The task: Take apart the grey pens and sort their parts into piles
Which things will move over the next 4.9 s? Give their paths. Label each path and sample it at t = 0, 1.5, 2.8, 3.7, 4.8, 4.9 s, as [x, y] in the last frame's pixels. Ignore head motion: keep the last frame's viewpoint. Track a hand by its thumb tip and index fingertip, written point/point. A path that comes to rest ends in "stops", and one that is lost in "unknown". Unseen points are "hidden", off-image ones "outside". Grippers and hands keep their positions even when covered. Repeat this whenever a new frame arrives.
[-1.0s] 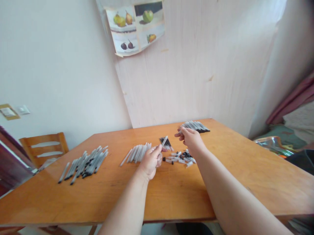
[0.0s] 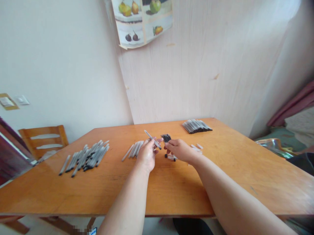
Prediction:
grey pen barrel: [153, 139] [150, 139] [145, 140] [140, 141] [139, 137] [140, 137]
thin black ink refill: hidden hidden hidden [157, 145] [174, 140] [174, 140]
left hand: [156, 140]/[156, 140] [155, 138]/[154, 141] [151, 139]/[149, 141] [146, 140]/[145, 141] [142, 140]/[139, 141] [142, 141]/[140, 141]
right hand: [166, 146]/[167, 152] [160, 146]/[164, 149] [162, 148]/[165, 150] [166, 147]/[167, 150] [177, 141]/[181, 145] [176, 142]/[180, 145]

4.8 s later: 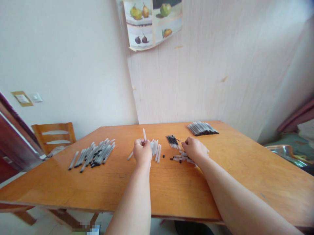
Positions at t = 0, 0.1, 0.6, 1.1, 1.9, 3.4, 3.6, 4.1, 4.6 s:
grey pen barrel: [145, 136] [146, 137] [153, 143] hidden hidden hidden hidden hidden hidden
grey pen barrel: hidden hidden hidden hidden hidden [170, 137] [168, 136] [158, 139] [160, 138]
translucent pen cap: hidden hidden hidden hidden hidden [192, 127] [183, 136] hidden hidden
left hand: [148, 140]/[145, 141] [148, 141]/[145, 141] [154, 148]/[152, 146] [155, 146]/[151, 146] [106, 162]/[104, 162] [169, 141]/[171, 147] [167, 138]/[169, 143] [159, 138]/[162, 139] [162, 137]/[162, 138]
right hand: [183, 143]/[186, 147] [182, 143]/[186, 147] [182, 141]/[184, 146] [182, 138]/[184, 143] [180, 139]/[183, 143] [193, 127]/[189, 130] [181, 135]/[180, 138] [177, 152]/[179, 156] [167, 147]/[167, 153]

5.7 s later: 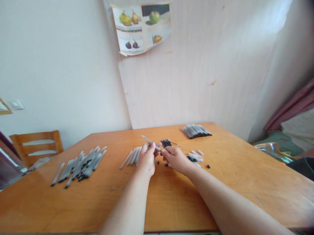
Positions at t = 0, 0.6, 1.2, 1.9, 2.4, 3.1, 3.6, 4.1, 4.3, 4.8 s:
grey pen barrel: [152, 143] [152, 143] [151, 144] [143, 146] [144, 146] [138, 141] [140, 146] hidden hidden hidden
thin black ink refill: hidden hidden hidden hidden [156, 150] [174, 144] stops
small black pen end plug: [161, 151] [162, 151] [162, 151] [167, 156] hidden hidden hidden hidden hidden hidden
left hand: [156, 143]/[155, 145] [156, 144]/[155, 145] [156, 144]/[155, 146] [147, 143]/[148, 147] [148, 143]/[148, 146] [143, 144]/[143, 145] [142, 151]/[139, 151] [141, 155]/[139, 153] [141, 153]/[139, 152] [122, 151]/[117, 148]
right hand: [161, 151]/[164, 156] [161, 152]/[164, 156] [161, 153]/[164, 156] [168, 159]/[168, 161] [166, 153]/[167, 157] [177, 148]/[180, 152] [177, 147]/[179, 151] [179, 142]/[180, 146] stops

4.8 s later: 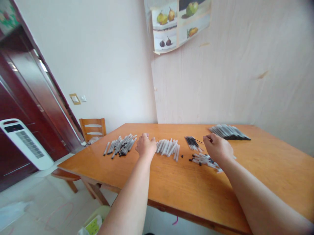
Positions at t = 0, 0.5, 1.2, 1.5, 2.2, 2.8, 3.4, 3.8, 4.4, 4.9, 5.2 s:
grey pen barrel: hidden hidden [133, 142] [135, 143] [170, 134] [197, 139] [186, 138] [178, 138] [181, 137] [179, 136] [177, 136]
translucent pen cap: hidden hidden hidden hidden [178, 130] [204, 134] [215, 132] [200, 145] hidden hidden hidden
left hand: [150, 139]/[146, 136] [133, 144]/[130, 139] [134, 149]/[137, 146] [134, 149]/[138, 145] [160, 140]/[160, 131] [195, 144]/[194, 143] unknown
right hand: [205, 138]/[206, 142] [202, 139]/[204, 143] [202, 139]/[203, 144] [201, 139]/[203, 144] [203, 134]/[198, 139] [205, 132]/[204, 137] [217, 130]/[214, 133] [199, 148]/[200, 150] [188, 148]/[190, 155] [186, 147]/[187, 152] [187, 146]/[188, 150]

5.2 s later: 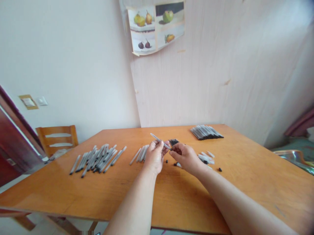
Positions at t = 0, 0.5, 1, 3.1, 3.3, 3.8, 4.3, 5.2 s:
grey pen barrel: [161, 141] [161, 141] [161, 141] [147, 143] [150, 149] hidden hidden hidden
thin black ink refill: hidden hidden hidden [184, 144] [185, 148] [178, 155] [178, 155] [189, 143]
left hand: [164, 141]/[162, 142] [164, 142]/[162, 142] [164, 142]/[163, 143] [147, 146]/[147, 145] [149, 152]/[150, 148] [150, 152]/[150, 149] [153, 152]/[153, 150] [165, 154]/[168, 152]
right hand: [171, 151]/[173, 155] [171, 151]/[173, 156] [171, 148]/[174, 155] [187, 147]/[188, 151] [191, 148]/[192, 150] [195, 150]/[194, 151] [191, 155]/[190, 155] [185, 147]/[192, 149]

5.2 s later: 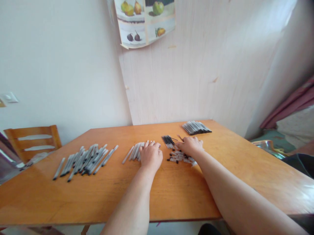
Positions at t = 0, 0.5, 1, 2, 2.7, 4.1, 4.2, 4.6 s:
right hand: [178, 143]/[184, 144] [178, 146]/[179, 144] [177, 141]/[177, 141] [166, 141]/[171, 140] [174, 139]/[175, 141] [170, 142]/[174, 139] [170, 141]/[174, 140] [174, 141]/[176, 144]

